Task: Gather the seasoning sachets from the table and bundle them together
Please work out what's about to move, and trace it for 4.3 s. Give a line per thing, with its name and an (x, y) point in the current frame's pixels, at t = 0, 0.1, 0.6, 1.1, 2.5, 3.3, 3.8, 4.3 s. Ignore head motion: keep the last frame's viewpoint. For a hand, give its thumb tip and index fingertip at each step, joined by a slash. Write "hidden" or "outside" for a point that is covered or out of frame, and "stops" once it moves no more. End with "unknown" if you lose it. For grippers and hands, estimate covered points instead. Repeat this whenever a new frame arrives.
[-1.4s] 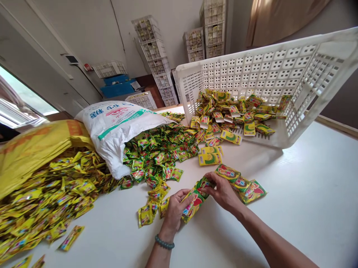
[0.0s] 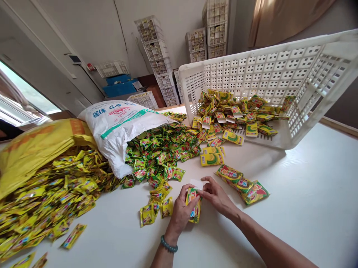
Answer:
green and yellow printed carton: (229, 173) (229, 173) (229, 173) (229, 173) (211, 187) (193, 221) stops
small stack of seasoning sachets: hidden hidden hidden hidden hidden (179, 178) (190, 194) (192, 192)
right hand: (198, 190)/(199, 188) (198, 192)/(198, 188) (197, 192)/(199, 199) (198, 192)/(197, 197) (211, 192)/(208, 181) (180, 182)/(181, 175) (190, 192)/(191, 196) (195, 187)/(196, 190)

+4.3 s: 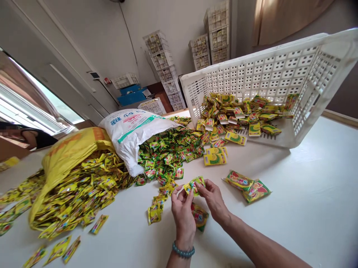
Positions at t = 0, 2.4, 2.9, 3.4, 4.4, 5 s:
green and yellow printed carton: (199, 217) hidden hidden hidden (194, 212) (193, 208)
small stack of seasoning sachets: (194, 187) hidden hidden (207, 186) (200, 191) hidden

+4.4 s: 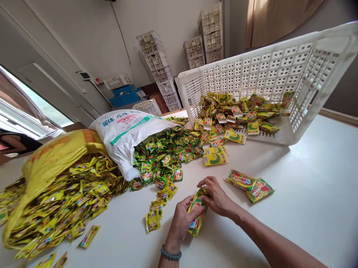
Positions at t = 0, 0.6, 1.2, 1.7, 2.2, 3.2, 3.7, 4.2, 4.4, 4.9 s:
green and yellow printed carton: (196, 216) (194, 212) (192, 208) (190, 210) (189, 212) (190, 212) hidden hidden hidden hidden
green and yellow printed carton: (242, 179) (242, 179) (242, 179) (242, 179) (242, 179) (242, 179) (242, 179) (219, 204) (213, 234) (213, 230)
left hand: (204, 207)/(202, 199) (199, 202)/(195, 194) (191, 197)/(187, 187) (188, 195)/(185, 190) (188, 196)/(182, 192) (189, 196)/(187, 193) unknown
right hand: (199, 195)/(200, 200) (194, 190)/(194, 200) (191, 197)/(192, 194) (191, 196)/(194, 201) (191, 199)/(192, 199) (191, 198)/(186, 197) (196, 190)/(195, 185) (215, 202)/(208, 195) (199, 221)/(194, 212) (198, 192)/(202, 195)

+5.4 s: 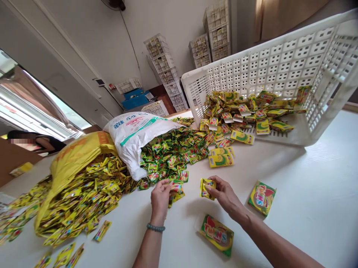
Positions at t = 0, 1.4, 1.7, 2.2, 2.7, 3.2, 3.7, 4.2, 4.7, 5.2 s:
green and yellow printed carton: (216, 234) (216, 234) (216, 234) (216, 234) (216, 234) (195, 217) (200, 221) (197, 225) (199, 222) (197, 213)
small stack of seasoning sachets: (208, 188) (198, 196) (198, 196) (199, 210) (212, 193) (207, 198) (210, 193) (207, 196) (205, 194) hidden
left hand: (173, 182)/(169, 182) (199, 196)/(193, 191) (200, 201)/(197, 193) (202, 211)/(196, 192) (204, 226)/(196, 235) (198, 207)/(189, 202) (201, 209)/(197, 205) (203, 216)/(200, 205) (206, 213)/(204, 204) (203, 208)/(199, 197)
right hand: (204, 185)/(206, 184) (198, 196)/(207, 196) (201, 194)/(205, 194) (200, 205)/(202, 204) (206, 195)/(212, 198) (201, 195)/(206, 196) (203, 196)/(209, 196) (203, 201)/(209, 203) (204, 201)/(204, 204) (199, 195)/(200, 201)

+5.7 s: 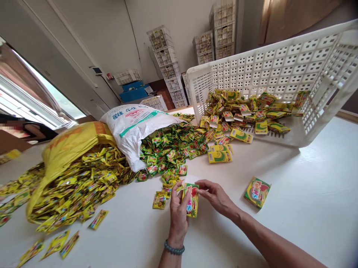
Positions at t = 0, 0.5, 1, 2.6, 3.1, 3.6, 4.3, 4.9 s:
green and yellow printed carton: (191, 200) (194, 205) (195, 210) hidden hidden hidden hidden hidden
handful of yellow sachets: hidden hidden hidden (59, 217) hidden hidden (121, 213) (124, 212)
handful of green sachets: hidden hidden hidden (163, 156) (163, 156) (164, 155) (166, 187) (167, 183)
left hand: (191, 191)/(182, 181) (194, 194)/(190, 186) (194, 195)/(186, 189) (91, 247)/(85, 243) unknown
right hand: (196, 189)/(195, 186) (194, 192)/(193, 186) (195, 192)/(195, 194) unknown

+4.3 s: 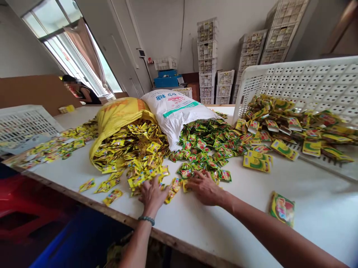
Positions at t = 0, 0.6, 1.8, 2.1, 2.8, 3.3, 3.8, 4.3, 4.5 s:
green and yellow printed carton: (282, 209) (282, 209) (282, 209) (282, 209) (282, 209) (282, 209) (248, 190) (253, 206) (250, 200)
small stack of seasoning sachets: hidden (181, 218) (221, 203) (224, 195) (251, 190) (285, 174) (280, 179) (263, 188) (263, 186)
left hand: (169, 184)/(158, 176) (184, 215)/(177, 210) (217, 204)/(215, 194) (225, 189)/(218, 184) (258, 187)/(242, 178) (282, 196)/(263, 186) (247, 196)/(247, 182) (258, 201)/(247, 190) (256, 196)/(246, 188)
right hand: (195, 188)/(189, 183) (233, 204)/(226, 204) (230, 185)/(222, 184) (245, 185)/(241, 181) (259, 188)/(255, 188) (287, 173)/(282, 169) (282, 177)/(276, 175) (263, 190)/(264, 190) (262, 188)/(264, 190)

